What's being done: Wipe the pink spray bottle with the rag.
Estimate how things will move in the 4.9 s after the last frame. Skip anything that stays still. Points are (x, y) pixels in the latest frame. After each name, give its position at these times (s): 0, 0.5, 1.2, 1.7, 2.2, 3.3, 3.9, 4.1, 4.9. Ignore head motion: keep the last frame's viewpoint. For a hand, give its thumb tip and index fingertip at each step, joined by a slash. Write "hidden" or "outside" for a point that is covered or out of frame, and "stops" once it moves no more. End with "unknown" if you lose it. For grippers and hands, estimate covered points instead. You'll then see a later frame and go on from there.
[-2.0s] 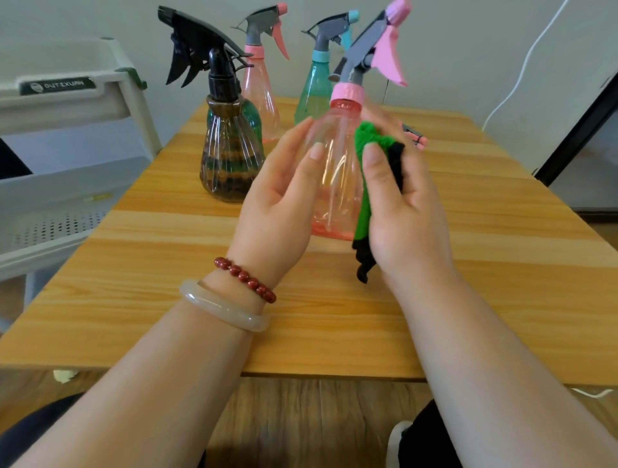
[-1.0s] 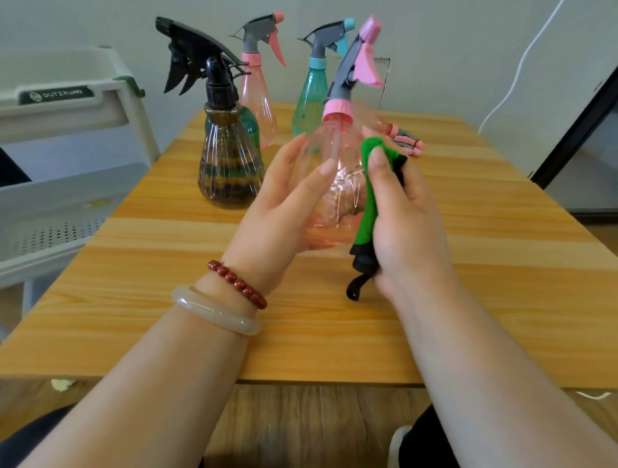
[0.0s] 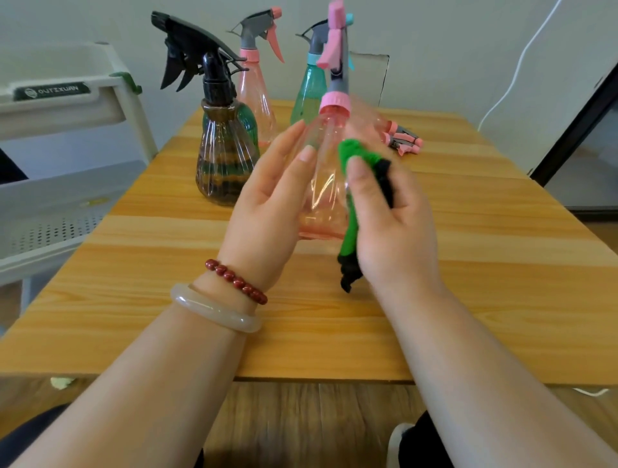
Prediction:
wide pink spray bottle: (326, 176) (336, 171) (342, 175) (339, 180) (319, 171) (300, 151) (305, 146) (302, 147) (302, 152)
green and black rag: (354, 205) (372, 205) (375, 206) (373, 209) (343, 205) (333, 198) (334, 184) (348, 205) (352, 182)
left hand: (316, 151)/(309, 121) (314, 146)/(317, 129) (330, 159)/(315, 131) (314, 157)/(324, 139) (332, 152)/(308, 118) (291, 140)/(273, 119) (314, 151)/(300, 124) (297, 139)/(302, 129) (312, 148)/(285, 103)
right hand: (347, 158)/(343, 126) (374, 146)/(359, 130) (385, 142)/(363, 136) (385, 148)/(367, 134) (342, 164)/(345, 119) (325, 184)/(332, 172) (333, 187)/(329, 169) (352, 183)/(354, 165) (354, 187)/(348, 168)

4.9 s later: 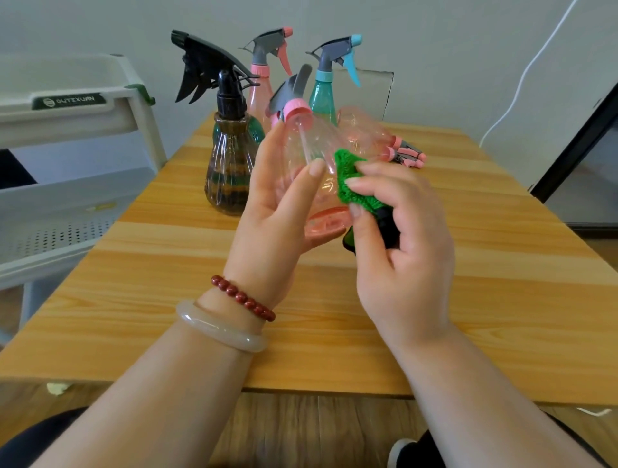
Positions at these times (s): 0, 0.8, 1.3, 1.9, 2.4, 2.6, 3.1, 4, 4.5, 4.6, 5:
wide pink spray bottle: (313, 168) (308, 167) (312, 170) (307, 164) (347, 172) (361, 183) (314, 233) (312, 246) (296, 245) stops
green and black rag: (361, 198) (348, 220) (354, 217) (355, 217) (386, 222) (388, 241) (368, 269) (346, 237) (342, 257) stops
left hand: (323, 164)/(298, 121) (303, 151)/(286, 129) (307, 159)/(283, 133) (321, 158)/(292, 137) (298, 150)/(307, 140) (326, 185)/(324, 147) (370, 267)/(344, 164) (318, 192)/(317, 209) (296, 186)/(292, 214) (298, 188)/(292, 216) (307, 193)/(314, 190)
right hand: (362, 203)/(358, 184) (362, 207)/(359, 185) (373, 203)/(371, 185) (357, 200)/(376, 169) (324, 210)/(385, 150) (359, 211)/(395, 154) (341, 240)/(339, 189) (343, 190)/(323, 191) (328, 217)/(325, 202) (327, 216)/(326, 208) (327, 213)/(330, 214)

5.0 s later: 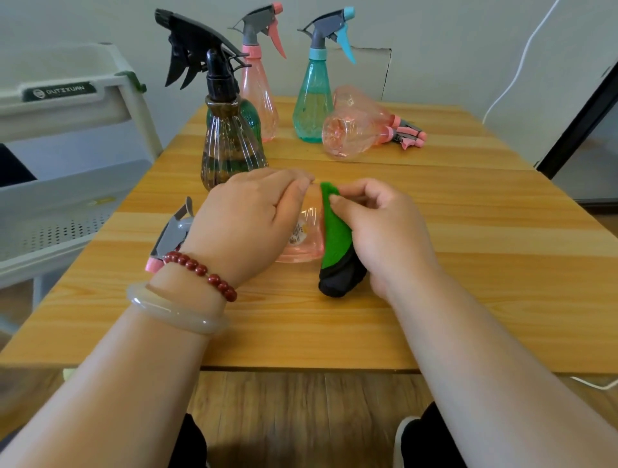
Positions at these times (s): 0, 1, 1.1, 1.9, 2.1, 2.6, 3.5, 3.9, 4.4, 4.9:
green and black rag: (338, 241) (339, 237) (340, 234) (343, 239) (349, 260) (347, 246) (348, 247) (348, 252) (344, 252) (337, 249)
left hand: (302, 172)/(310, 170) (296, 174)/(309, 174) (298, 175)/(309, 173) (298, 175)/(309, 175) (299, 174)/(310, 174) (294, 173)/(308, 173) (293, 171)/(308, 171) (294, 171)/(309, 173) (292, 170)/(308, 170) (289, 169)/(306, 170)
right hand: (324, 193)/(326, 193) (323, 187)/(326, 186) (323, 185)/(324, 186) (321, 198)/(326, 191) (322, 219)/(329, 216) (322, 205)/(327, 197) (321, 208)/(331, 201) (316, 220)/(328, 217) (324, 221)/(332, 220) (326, 213)/(330, 212)

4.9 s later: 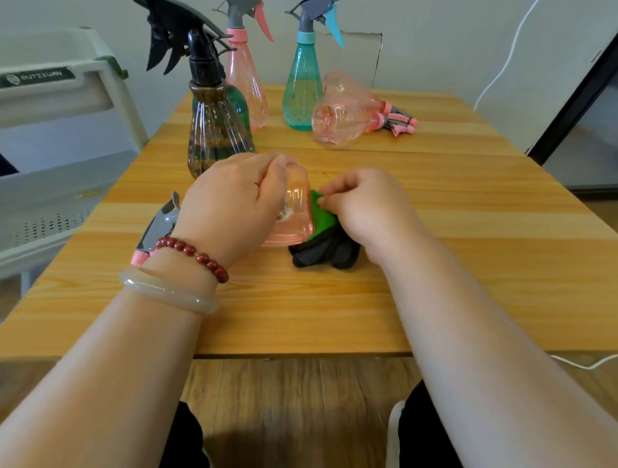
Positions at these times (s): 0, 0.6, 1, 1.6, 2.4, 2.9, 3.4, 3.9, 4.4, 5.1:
wide pink spray bottle: (288, 210) (290, 214) (289, 213) (290, 214) (290, 214) (284, 210) (332, 155) (287, 175) (238, 180) (218, 169)
green and black rag: (324, 234) (339, 254) (329, 238) (325, 252) (338, 215) (338, 215) (338, 215) (338, 215) (325, 216) (329, 212)
left hand: (276, 154)/(294, 156) (280, 155)/(296, 157) (278, 154)/(296, 156) (279, 157)/(296, 160) (279, 159)/(286, 153) (257, 158)/(267, 152) (298, 154)/(289, 208) (315, 156)/(274, 130) (245, 169)/(202, 135) (228, 158)/(152, 124)
right hand: (316, 200)/(319, 198) (312, 219)/(318, 215) (308, 192)/(311, 187) (313, 208)/(318, 209) (322, 170)/(322, 148) (277, 252)/(285, 165) (329, 195)/(360, 116) (284, 232)/(305, 142) (317, 217)/(325, 184) (333, 199)/(329, 181)

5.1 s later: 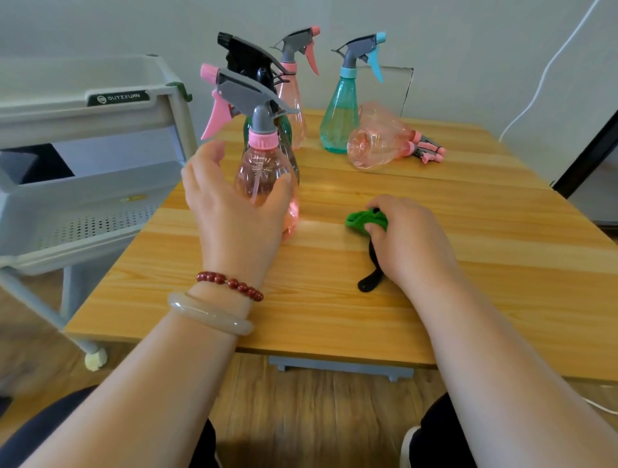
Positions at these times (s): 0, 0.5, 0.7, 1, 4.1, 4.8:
green and black rag: (371, 230) (383, 223) (397, 214) (429, 212) (443, 219) (460, 186)
slim pink spray bottle: (376, 148) (376, 148) (376, 148) (376, 148) (377, 164) (370, 191)
left hand: (285, 177)/(225, 146) (343, 197)/(321, 170) (366, 198)/(350, 169) (373, 176)/(366, 153) (386, 171)/(380, 152) (385, 174)/(372, 150)
right hand: (370, 218)/(366, 202) (383, 212)/(378, 195) (396, 206)/(392, 187) (422, 207)/(413, 190) (424, 226)/(407, 199) (432, 164)/(433, 150)

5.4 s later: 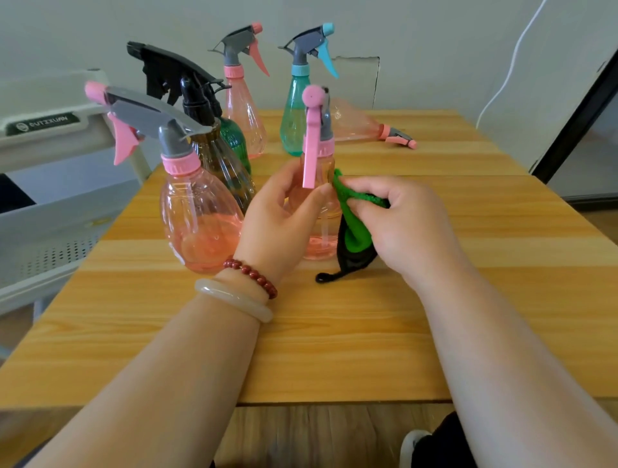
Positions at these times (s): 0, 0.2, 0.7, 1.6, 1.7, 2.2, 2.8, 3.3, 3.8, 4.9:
green and black rag: (355, 227) (348, 218) (356, 231) (342, 223) (350, 229) (352, 217) (346, 206) (341, 210) (350, 227) (350, 203)
left hand: (326, 185)/(323, 164) (329, 187)/(327, 166) (326, 176)/(319, 169) (312, 171)/(311, 155) (310, 169)/(304, 151) (315, 169)/(309, 153) (319, 171)/(319, 152) (320, 173)/(314, 153) (315, 170)/(318, 157) (322, 176)/(310, 156)
right hand: (350, 193)/(335, 169) (348, 184)/(338, 155) (349, 202)/(334, 186) (333, 190)/(326, 175) (340, 197)/(332, 184) (340, 187)/(331, 173) (341, 174)/(343, 157) (332, 180)/(331, 166) (336, 191)/(333, 182) (347, 167)/(346, 147)

